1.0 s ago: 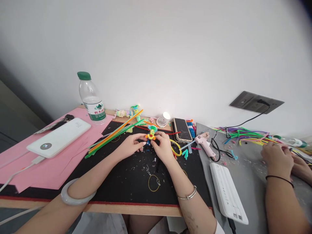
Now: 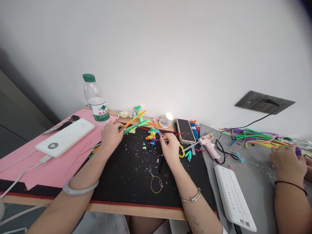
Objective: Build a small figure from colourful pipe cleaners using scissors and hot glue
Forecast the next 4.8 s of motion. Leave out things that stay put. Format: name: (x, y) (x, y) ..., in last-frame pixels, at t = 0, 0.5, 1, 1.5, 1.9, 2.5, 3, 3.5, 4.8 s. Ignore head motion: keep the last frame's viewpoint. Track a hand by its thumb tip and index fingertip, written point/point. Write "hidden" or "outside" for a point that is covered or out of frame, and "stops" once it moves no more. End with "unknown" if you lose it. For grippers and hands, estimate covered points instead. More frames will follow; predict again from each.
orange pipe cleaner: (123, 128) (123, 122) (121, 121) (130, 128) (147, 138) (174, 150) (178, 147) (177, 147) (174, 132)
left hand: (123, 128)/(124, 127) (122, 124)/(125, 121) (121, 122)/(122, 119) (133, 123)/(132, 126) (138, 127)/(138, 130) (145, 133)/(143, 138) (146, 136)/(144, 137) (147, 134)/(143, 140) (154, 158)/(145, 159)
right hand: (162, 137)/(163, 143) (165, 136)/(162, 136) (169, 134)/(168, 132) (156, 140)/(155, 138) (156, 140)/(154, 153) (150, 143)/(149, 144) (153, 140)/(153, 140) (153, 138)/(151, 143) (161, 137)/(165, 148)

